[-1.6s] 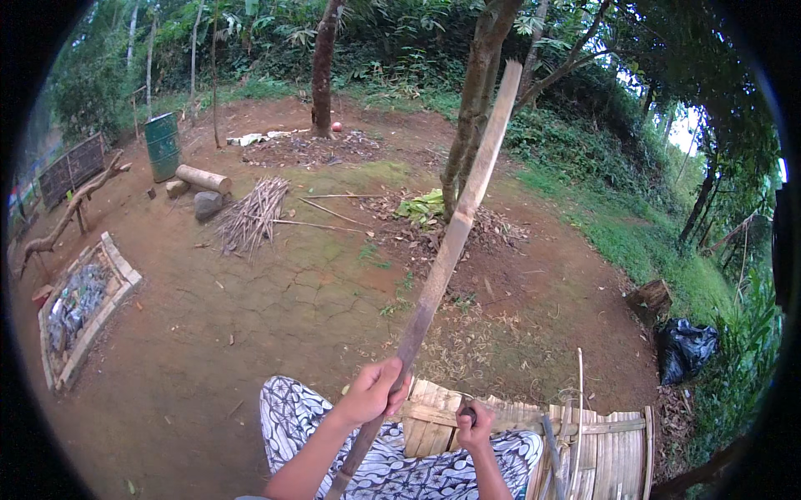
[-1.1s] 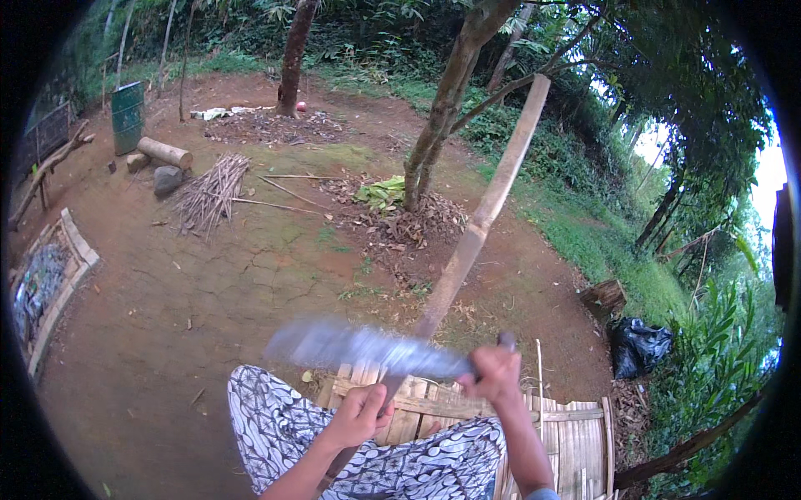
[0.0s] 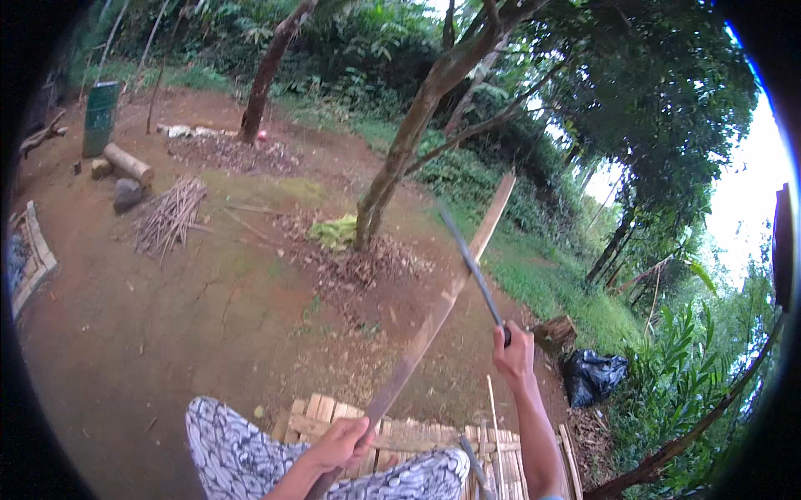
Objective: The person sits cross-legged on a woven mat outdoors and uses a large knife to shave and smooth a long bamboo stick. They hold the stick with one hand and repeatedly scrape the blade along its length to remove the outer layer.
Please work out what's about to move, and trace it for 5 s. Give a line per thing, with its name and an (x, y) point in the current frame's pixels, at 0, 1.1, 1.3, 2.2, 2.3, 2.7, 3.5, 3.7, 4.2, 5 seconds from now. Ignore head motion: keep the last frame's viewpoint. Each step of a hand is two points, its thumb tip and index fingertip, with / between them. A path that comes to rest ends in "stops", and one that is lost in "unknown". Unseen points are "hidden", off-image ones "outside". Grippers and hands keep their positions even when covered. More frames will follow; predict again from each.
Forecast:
long bamboo strip: (422, 340) (461, 356) (438, 340) (430, 339) (430, 337) (424, 331) (419, 341) (442, 343) (416, 332) (431, 345)
large machete knife: (477, 272) (480, 263) (384, 408) (393, 378) (382, 405) (391, 381) (424, 324) (504, 278) (452, 288) (509, 254)
left hand: (363, 419)/(364, 444) (391, 443)/(389, 449) (377, 441)/(374, 443) (374, 435)/(365, 443) (370, 434)/(363, 441) (366, 432)/(358, 439) (373, 432)/(366, 443) (379, 438)/(374, 447) (353, 419)/(358, 446) (367, 427)/(364, 454)
right hand: (480, 341)/(491, 349) (501, 323)/(512, 332) (449, 400)/(471, 395) (450, 389)/(473, 384) (446, 395)/(468, 390) (452, 390)/(472, 382) (471, 358)/(486, 356) (517, 317)/(526, 323) (480, 351)/(499, 352) (524, 312)/(533, 317)

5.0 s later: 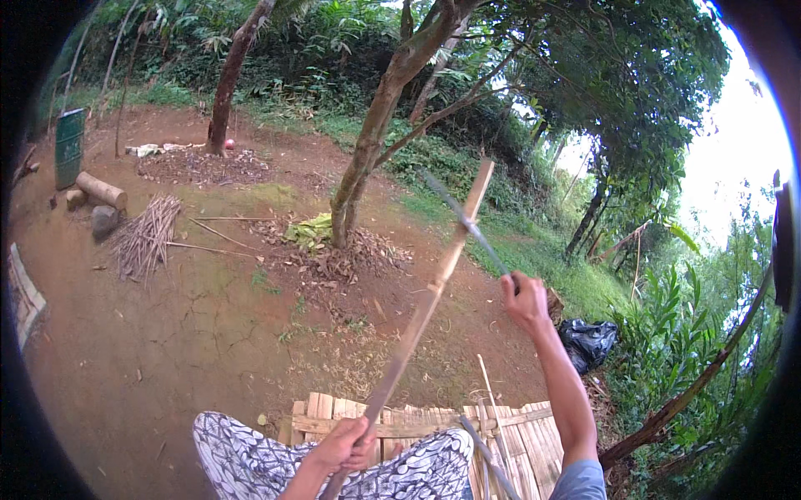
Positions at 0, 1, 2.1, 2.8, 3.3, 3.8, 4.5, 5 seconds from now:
long bamboo strip: (413, 331) (436, 320) (442, 321) (429, 326) (421, 332) (433, 334) (434, 339) (268, 302)
large machete knife: (478, 235) (397, 402) (403, 391) (423, 314) (388, 412) (445, 289) (526, 228) (400, 336)
left hand: (363, 418)/(365, 445) (365, 424)/(363, 448) (366, 422)/(361, 448) (368, 415)/(361, 439) (362, 418)/(357, 440) (373, 420)/(368, 442) (381, 416)/(381, 440) (261, 352)/(268, 373)
right hand: (500, 289)/(510, 293) (453, 378)/(472, 357) (462, 353)/(479, 341) (477, 332)/(491, 324) (439, 392)/(457, 375) (483, 330)/(495, 331) (538, 278)/(539, 295) (419, 369)/(422, 380)

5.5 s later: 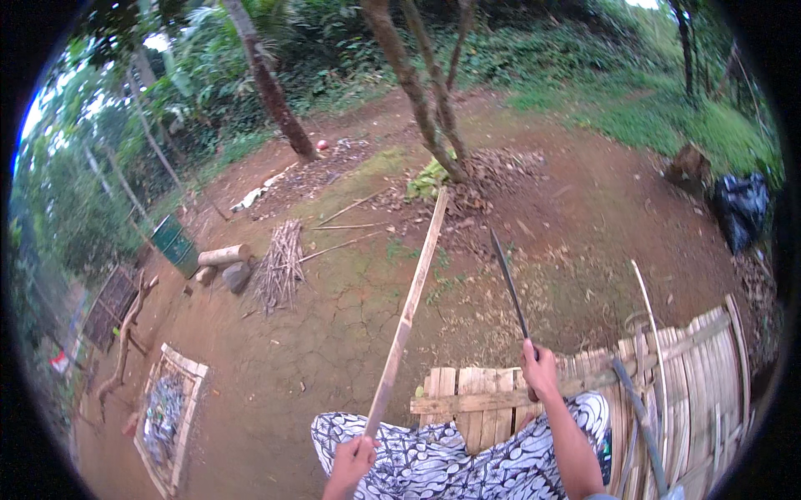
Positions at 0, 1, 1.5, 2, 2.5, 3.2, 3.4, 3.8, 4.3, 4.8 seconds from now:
long bamboo strip: (396, 352) (460, 438) (442, 424) (436, 427) (424, 384) (407, 402) (413, 408) (410, 395) (410, 394) (412, 402)
large machete knife: (514, 300) (559, 315) (547, 304) (493, 313) (440, 357) (428, 397) (439, 390) (419, 412) (435, 359) (454, 331)
left hand: (368, 442)/(374, 450) (432, 483)/(427, 489) (427, 450)/(416, 462) (420, 461)/(423, 450) (399, 449)/(404, 439) (387, 462)/(383, 448) stops
right hand: (524, 342)/(524, 356) (537, 338)/(539, 348) (527, 343)/(530, 348) (503, 359)/(513, 361) (482, 387)/(495, 380) (468, 408)/(483, 395) (478, 388)/(494, 378) (464, 416)/(480, 403) (477, 386)/(494, 379) (487, 365)/(504, 364)

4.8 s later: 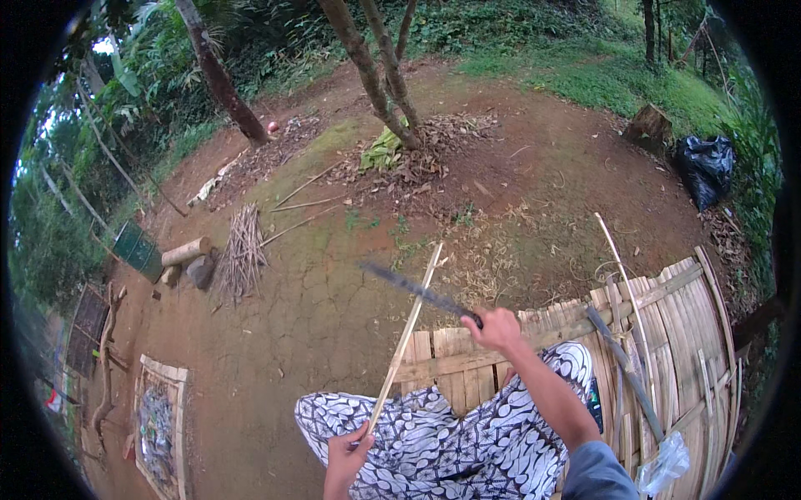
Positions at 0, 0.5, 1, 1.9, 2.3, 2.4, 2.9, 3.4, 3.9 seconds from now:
long bamboo strip: (393, 370) (391, 373) (389, 377) (381, 366) (390, 364) (388, 364) (365, 349) (266, 292) (191, 352)
large machete knife: (425, 294) (442, 275) (464, 275) (478, 242) (461, 260) (456, 260) (463, 258) (489, 246) (504, 249)
left hand: (374, 438)/(372, 425) (367, 446)/(365, 431) (364, 451)/(364, 437) (368, 447)/(364, 435) (390, 434)/(384, 429) (388, 432)/(384, 431) (367, 412)/(360, 414) (262, 340)/(253, 334) (235, 339)/(245, 323)
right hand: (463, 324)/(480, 322) (469, 309)/(484, 308) (476, 305)/(491, 307) (498, 293)/(500, 304) (484, 305)/(489, 313) (480, 307)/(485, 314) (486, 306)/(487, 312) (501, 292)/(495, 312) (507, 287)/(499, 308)

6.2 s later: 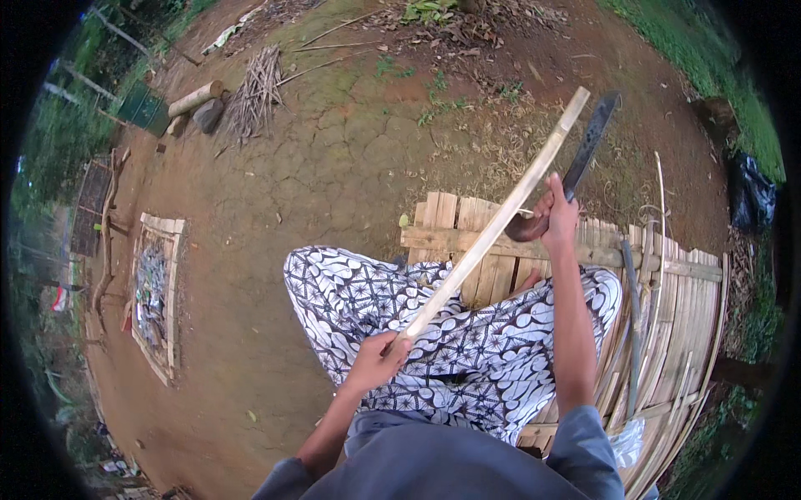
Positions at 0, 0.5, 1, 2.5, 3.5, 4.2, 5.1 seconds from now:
long bamboo strip: (459, 272) (415, 227) (407, 227) (405, 209) (414, 207) (406, 214) (405, 227)
large machete knife: (577, 169) (385, 209) (368, 265) (363, 279) (363, 291) (366, 292) (430, 182)
left hand: (406, 342)/(408, 352) (393, 292)/(404, 283) (389, 292)/(397, 282) (383, 294)/(385, 299) (394, 289)/(399, 286) (380, 299)/(387, 298) (373, 313)/(376, 321)
right hand: (553, 176)/(553, 195) (445, 261)/(459, 254) (441, 279)/(456, 262) (428, 291)/(451, 269) (432, 285)/(459, 267) (429, 288)/(450, 269) (470, 243)/(490, 238)

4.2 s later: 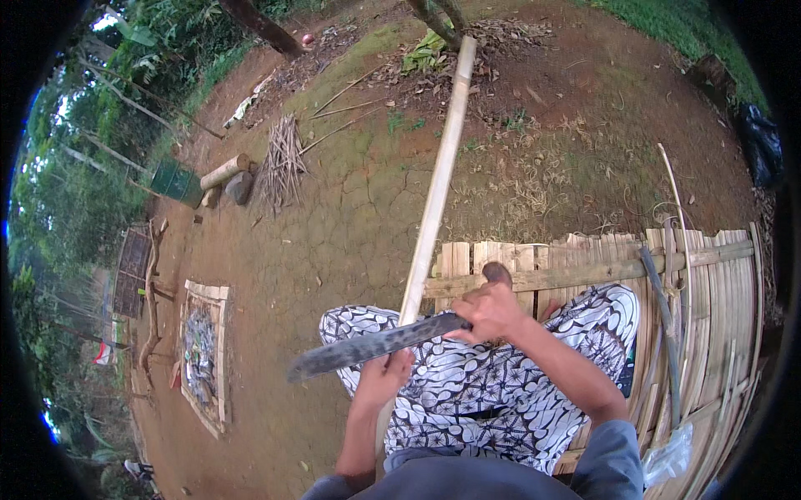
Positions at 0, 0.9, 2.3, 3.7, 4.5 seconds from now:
long bamboo strip: (419, 269) (420, 281) (448, 274) (449, 286) (459, 289)
large machete knife: (390, 340) (440, 236) (414, 336) (460, 294) (583, 177)
left hand: (403, 345)/(411, 344) (400, 358)/(405, 365) (410, 380)/(417, 385) (410, 387)/(413, 390) (399, 390)/(405, 397)
right hand: (446, 332)/(466, 312) (482, 286)/(503, 278) (462, 338)/(488, 319) (502, 310)/(522, 297) (597, 207)/(588, 240)

